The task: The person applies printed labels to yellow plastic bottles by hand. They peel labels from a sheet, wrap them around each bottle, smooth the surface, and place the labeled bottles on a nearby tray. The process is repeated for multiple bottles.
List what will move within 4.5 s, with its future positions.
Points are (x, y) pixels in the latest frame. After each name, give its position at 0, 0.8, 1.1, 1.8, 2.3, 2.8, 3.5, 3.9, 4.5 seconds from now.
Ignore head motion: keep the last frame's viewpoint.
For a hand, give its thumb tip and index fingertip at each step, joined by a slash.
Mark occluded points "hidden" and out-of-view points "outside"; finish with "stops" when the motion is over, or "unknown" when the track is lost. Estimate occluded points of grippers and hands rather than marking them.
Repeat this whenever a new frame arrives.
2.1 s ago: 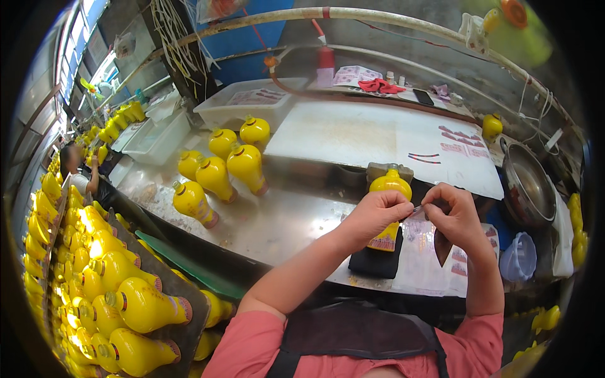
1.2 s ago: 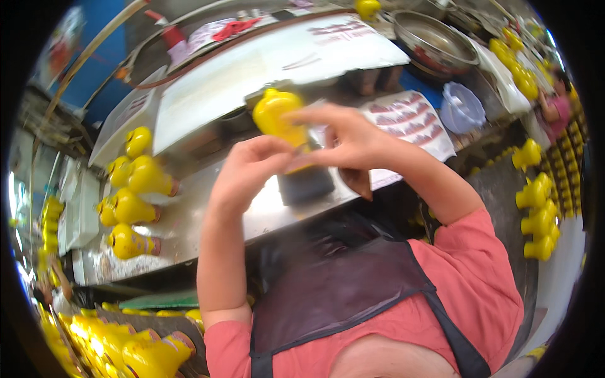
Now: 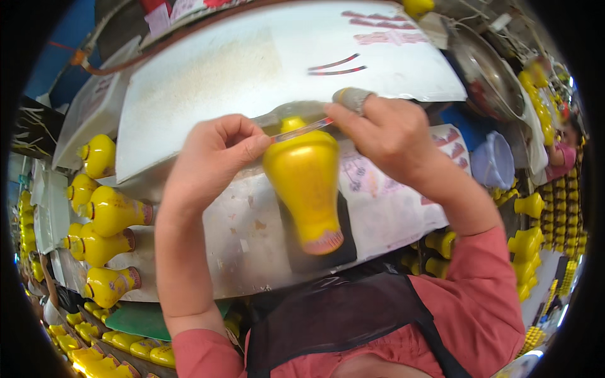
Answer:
thin curved decal strip: (301, 130) (302, 142) (295, 143) stops
brown scraper tool: hidden hidden (398, 185) (316, 118) (329, 129) stops
large white decal sheet with pink prints: (99, 93) (99, 93) (99, 93) (99, 93) (99, 93) (99, 93) (99, 93) (95, 106) (100, 109)
left hand: (266, 142)/(262, 150) (274, 154)/(260, 157) (265, 162)/(266, 172) (78, 127)/(101, 119) (87, 108)/(97, 99) (126, 123)/(129, 121) (118, 133)/(119, 134) (109, 137)/(111, 142) (100, 139)/(98, 135)
right hand: (358, 127)/(334, 110) (351, 152)/(336, 135) (372, 147)/(369, 126) (272, 102)/(294, 91) (290, 126)/(305, 105) stops

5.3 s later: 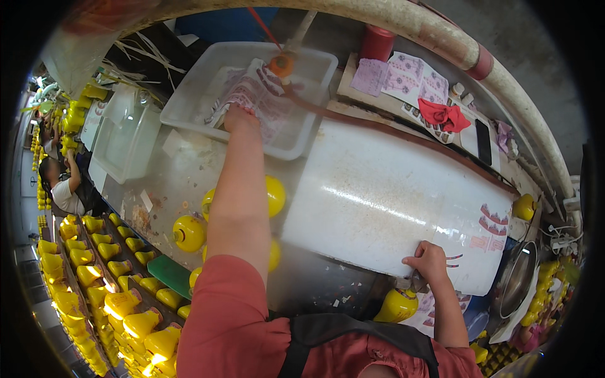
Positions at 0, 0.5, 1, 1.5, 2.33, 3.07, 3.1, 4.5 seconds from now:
brown scraper tool: (419, 283) (419, 281) (420, 281) (418, 279) hidden hidden hidden (368, 307)
large white decal sheet with pink prints: (251, 96) (252, 91) (249, 87) (215, 84) (291, 185) (372, 205) (373, 205) (380, 235)
left hand: (233, 102)/(235, 104) (235, 96)/(234, 96) (228, 92)/(231, 92) (183, 88)/(185, 92) (201, 197)/(206, 222) (375, 270)/(378, 267) (372, 272)/(376, 268) (306, 278)/(311, 271)
right hand: (406, 262)/(422, 259) (406, 261)/(421, 258) (407, 260)/(421, 257) (406, 258)/(421, 255) (323, 193)/(300, 202) (445, 205)/(443, 212) (446, 206)/(444, 212) (347, 279)/(340, 270)

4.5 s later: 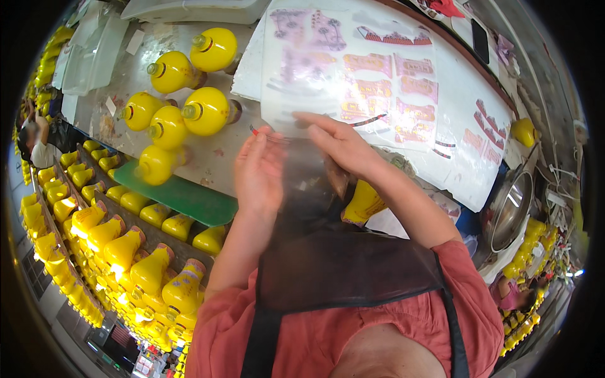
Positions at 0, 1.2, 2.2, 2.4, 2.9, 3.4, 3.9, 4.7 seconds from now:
brown scraper tool: (337, 178) (371, 172) (401, 179) (413, 171) (412, 173) (355, 103) (335, 102) (364, 143)
thin curved decal strip: hidden hidden outside outside (196, 4) (201, 1) (242, 48) (297, 103)
left hand: (257, 135)/(264, 128) (261, 127)/(260, 125) (331, 144)/(333, 109) (228, 58)/(220, 39) (193, 7)/(194, 15) (198, 7)/(202, 9) (249, 63)/(260, 53) (291, 113)/(293, 114)
right hand: (307, 133)/(298, 125) (367, 126)/(371, 128) (398, 141)/(394, 122) (407, 130)/(404, 117) (405, 133)/(401, 124) (332, 60)/(325, 47) (297, 57)/(296, 61) (325, 108)/(317, 78)

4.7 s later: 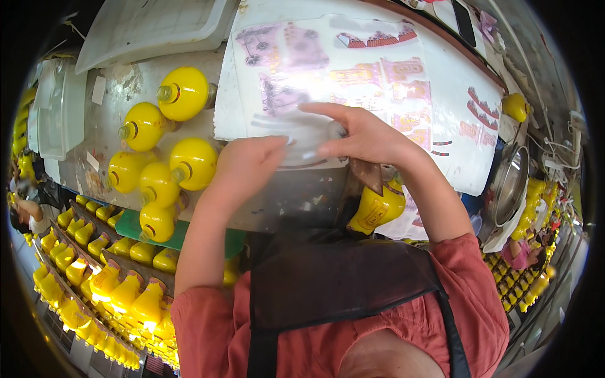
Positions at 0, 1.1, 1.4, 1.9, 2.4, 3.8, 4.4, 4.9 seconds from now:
brown scraper tool: (367, 175) (374, 173) (356, 196) (347, 181) hidden (403, 188) (398, 184) (399, 182)
thin curved decal strip: (289, 143) (286, 123) stops
left hand: (284, 152)/(286, 150) (272, 151)/(255, 119) (313, 166)/(317, 149) (269, 142)/(264, 144) (265, 137)/(258, 141) (140, 58)/(141, 53) (155, 60)/(156, 56) (171, 26)/(180, 14)
right hand: (320, 144)/(304, 109) (345, 138)/(341, 113) (315, 163)/(324, 145) (325, 139)/(329, 139) (330, 148)/(319, 135) (403, 146)/(401, 144) (396, 144)/(395, 143) (398, 142)/(397, 141)

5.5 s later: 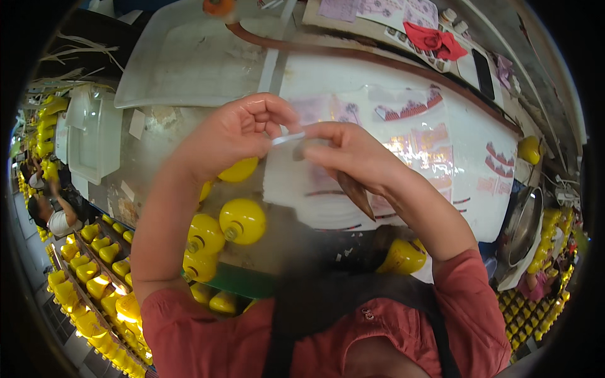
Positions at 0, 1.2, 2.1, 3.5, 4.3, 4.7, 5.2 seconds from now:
brown scraper tool: (355, 194) hidden hidden hidden (357, 193) (373, 237) (380, 245)
thin curved decal strip: (287, 139) (335, 213) (338, 208) (331, 207) stops
small bunch of decal strips: hidden hidden hidden (250, 11) (262, 121) (319, 179) (341, 200)
left hand: (273, 147)/(292, 115) (318, 216)/(325, 208) (325, 229)/(327, 206) (231, 5)/(242, 1) (192, 127)/(240, 80) (261, 193)/(301, 138) (290, 220)/(322, 165)
right hand: (302, 152)/(298, 137) (359, 224)/(351, 219) (379, 222)/(359, 210) (422, 213)/(420, 209) (328, 139)/(323, 120) (356, 195)/(357, 181) (369, 207)/(367, 196)

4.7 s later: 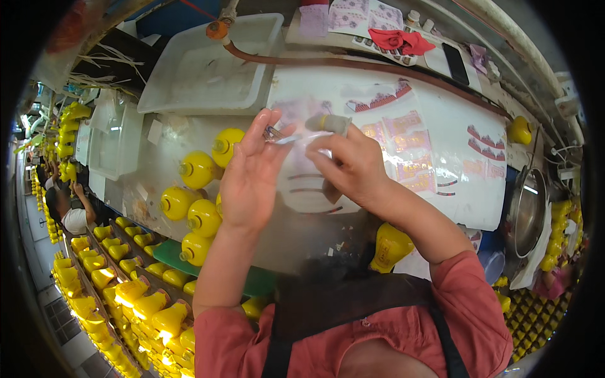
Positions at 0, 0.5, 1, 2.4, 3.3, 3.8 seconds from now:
brown scraper tool: (332, 190) (347, 208) hidden (357, 230) (360, 234) hidden
small bunch of decal strips: (278, 137) (300, 157) (293, 170) (300, 203) (319, 199) (317, 196)
left hand: (232, 140)/(266, 111) (254, 165)/(284, 132) (248, 178)/(280, 144) (271, 224)/(289, 183) (319, 217)/(306, 193) (317, 216)/(306, 191)
right hand: (311, 152)/(310, 139) (332, 171)/(327, 160) (328, 199)/(323, 189) (316, 208)/(309, 200) (332, 202)/(344, 204) (344, 204)/(330, 187)

